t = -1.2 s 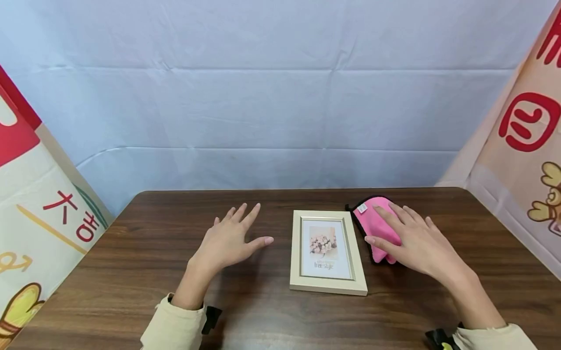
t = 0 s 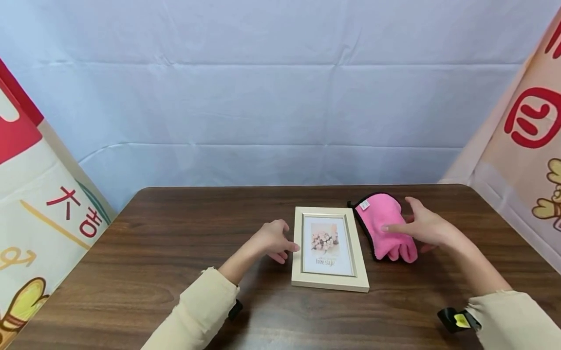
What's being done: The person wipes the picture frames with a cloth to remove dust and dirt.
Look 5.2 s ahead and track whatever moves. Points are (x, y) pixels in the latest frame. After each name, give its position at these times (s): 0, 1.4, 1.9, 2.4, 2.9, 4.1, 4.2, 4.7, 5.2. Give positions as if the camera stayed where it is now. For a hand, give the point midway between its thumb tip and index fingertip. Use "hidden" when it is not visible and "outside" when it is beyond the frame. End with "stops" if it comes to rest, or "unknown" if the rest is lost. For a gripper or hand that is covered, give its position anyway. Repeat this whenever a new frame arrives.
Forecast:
pink cloth with black trim: (385, 226) (386, 227) (387, 228) (371, 243) (368, 244) (364, 224) (364, 227) (368, 248) (364, 240)
left hand: (300, 239) (303, 254) stops
right hand: (402, 212) (400, 239) (401, 238) (386, 252) (380, 256) (373, 234) (373, 237) (379, 262) (376, 253)

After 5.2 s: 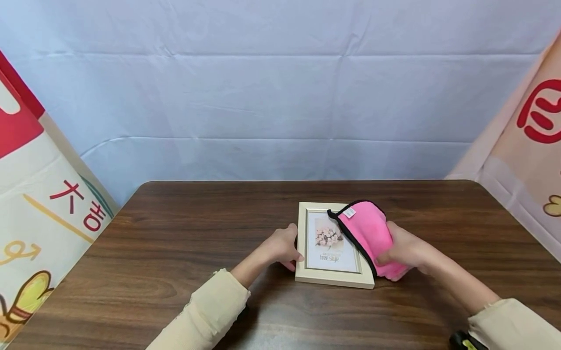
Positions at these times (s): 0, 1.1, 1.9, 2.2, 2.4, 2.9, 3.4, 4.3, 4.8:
pink cloth with black trim: (371, 237) (336, 202) (332, 214) (348, 209) (348, 210) (326, 210) (320, 219) (344, 210) (318, 221)
right hand: (382, 251) (352, 213) (348, 220) (362, 218) (362, 219) (341, 218) (337, 225) (358, 219) (334, 227)

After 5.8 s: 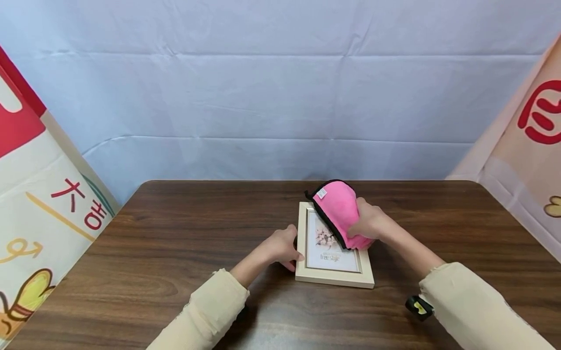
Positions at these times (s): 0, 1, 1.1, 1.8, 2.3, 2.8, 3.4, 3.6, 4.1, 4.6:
pink cloth with black trim: (340, 214) (330, 242) (332, 242) (342, 241) (325, 244) (344, 245) (332, 250) (333, 250) (346, 241) (383, 234)
right hand: (358, 221) (350, 254) (352, 253) (361, 250) (343, 257) (363, 256) (352, 266) (353, 264) (364, 251) (396, 245)

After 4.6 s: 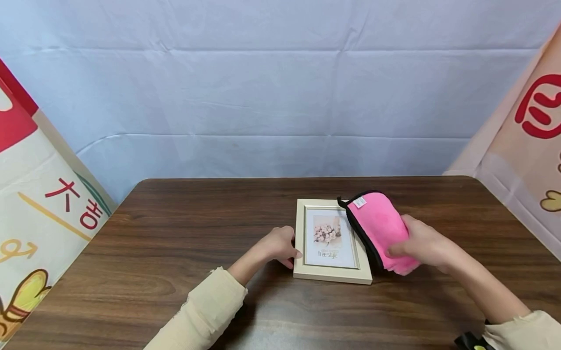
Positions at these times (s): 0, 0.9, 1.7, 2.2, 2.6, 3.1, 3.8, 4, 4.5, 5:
pink cloth with black trim: (381, 230) (380, 245) (371, 219) (371, 222) (373, 235) (373, 245) (366, 216) (367, 214) (369, 226) (372, 241)
right hand: (394, 241) (392, 259) (377, 231) (376, 232) (381, 247) (383, 257) (374, 226) (373, 223) (377, 235) (381, 250)

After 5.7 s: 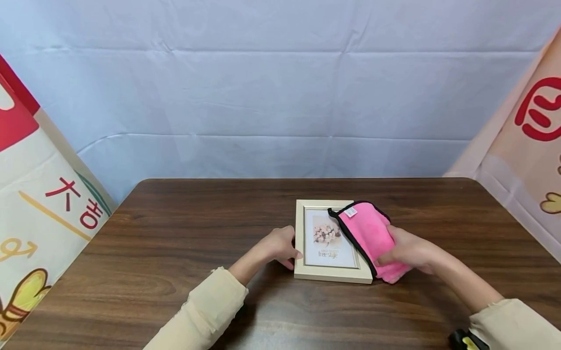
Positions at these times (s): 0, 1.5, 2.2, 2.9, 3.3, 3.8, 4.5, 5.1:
pink cloth with black trim: (372, 239) (371, 235) (372, 240) (368, 218) (369, 218) (371, 218) (370, 206) (344, 208)
left hand: (306, 251) (306, 251) (306, 251) (306, 251) (306, 252) (306, 251) (301, 238) (270, 224)
right hand: (381, 247) (379, 245) (381, 250) (374, 227) (374, 227) (375, 226) (377, 215) (353, 219)

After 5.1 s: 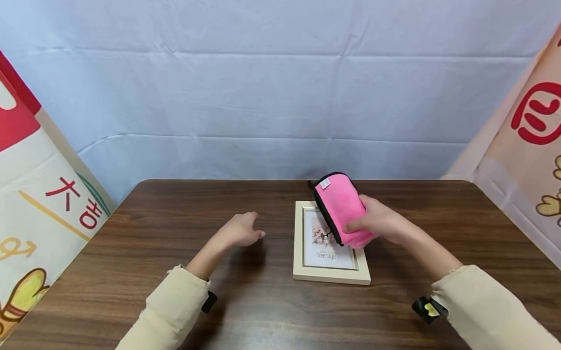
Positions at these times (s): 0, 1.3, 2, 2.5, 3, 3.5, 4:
pink cloth with black trim: (343, 209) (281, 223) (270, 229) stops
left hand: (270, 225) (250, 226) (242, 227) (242, 225) (245, 226) stops
right hand: (352, 220) (290, 230) (289, 230) (321, 215) (349, 218) (360, 231) (361, 239)

